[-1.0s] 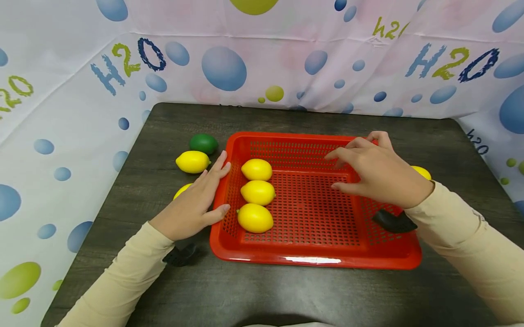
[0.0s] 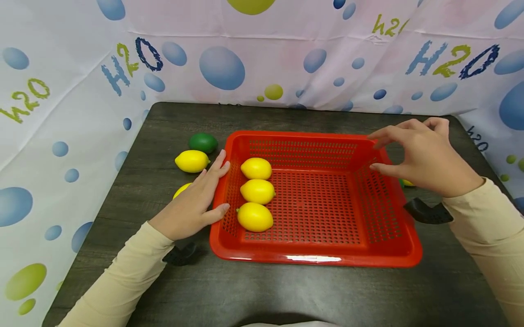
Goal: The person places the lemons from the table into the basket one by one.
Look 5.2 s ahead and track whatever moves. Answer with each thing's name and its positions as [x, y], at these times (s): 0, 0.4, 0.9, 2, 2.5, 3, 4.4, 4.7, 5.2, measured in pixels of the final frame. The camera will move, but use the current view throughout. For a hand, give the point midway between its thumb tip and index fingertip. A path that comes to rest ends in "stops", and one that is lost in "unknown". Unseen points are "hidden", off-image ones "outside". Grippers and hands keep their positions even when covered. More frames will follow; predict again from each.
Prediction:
yellow lemon: [410, 181] [410, 181] [410, 181] [410, 181] [410, 181] [410, 181] [414, 179] [419, 177] [422, 173]
right hand: [372, 156] [381, 157] [388, 164] [411, 166] [412, 169] [408, 175] [417, 178] [424, 176] [425, 170]

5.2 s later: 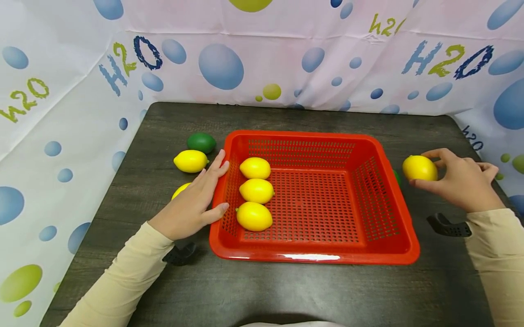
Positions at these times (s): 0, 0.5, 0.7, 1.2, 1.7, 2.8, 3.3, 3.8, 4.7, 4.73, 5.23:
yellow lemon: [420, 170] [413, 160] [406, 159] [402, 152] [388, 148] [363, 140] [342, 137] [331, 138] [317, 144] [317, 144] [312, 147]
right hand: [422, 168] [413, 160] [409, 158] [404, 153] [389, 148] [363, 140] [341, 138] [329, 139] [315, 145] [314, 145] [308, 148]

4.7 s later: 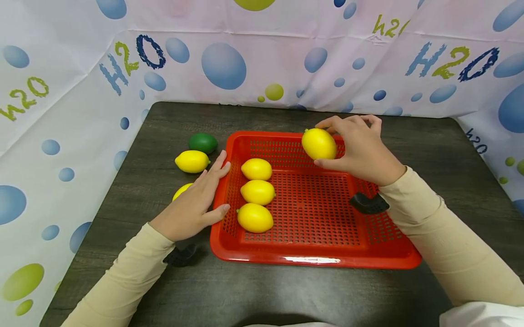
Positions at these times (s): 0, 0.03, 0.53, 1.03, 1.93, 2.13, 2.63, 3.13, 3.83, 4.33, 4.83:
yellow lemon: [319, 145] [319, 145] [314, 148] [302, 152] [294, 154] [292, 154] [284, 161] [281, 169] [280, 177] [279, 181] [279, 185]
right hand: [317, 146] [316, 146] [310, 149] [299, 153] [290, 155] [287, 156] [280, 164] [276, 172] [276, 181] [276, 187] [276, 189]

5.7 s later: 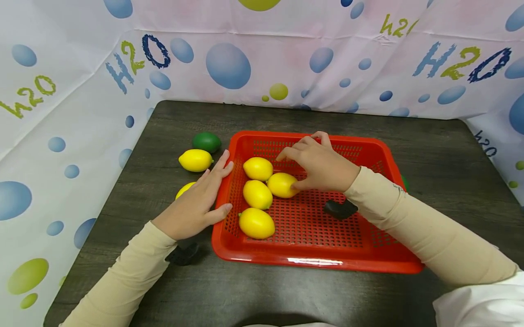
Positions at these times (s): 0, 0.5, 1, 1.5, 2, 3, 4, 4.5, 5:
right hand: [284, 177] [301, 169] [334, 162] [365, 160] [382, 162] [405, 168] [402, 172] [400, 175] [398, 179]

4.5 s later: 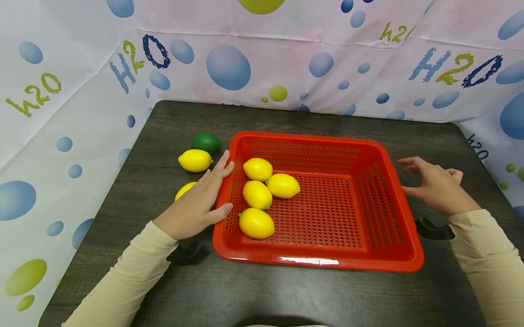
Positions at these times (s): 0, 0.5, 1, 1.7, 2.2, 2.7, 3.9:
dark green lemon: hidden [402, 184] [402, 184] [402, 185] [402, 183] [402, 182] [413, 163]
right hand: [398, 175] [396, 180] [394, 182] [396, 182] [394, 183] [397, 181] [419, 163]

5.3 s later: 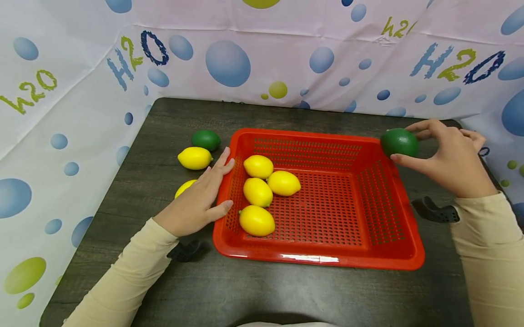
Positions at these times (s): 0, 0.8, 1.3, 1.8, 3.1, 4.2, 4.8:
dark green lemon: [400, 144] [366, 142] [352, 144] [336, 146] [302, 167] [289, 181] [285, 193]
right hand: [404, 143] [369, 142] [353, 145] [336, 147] [301, 168] [287, 184] [283, 195]

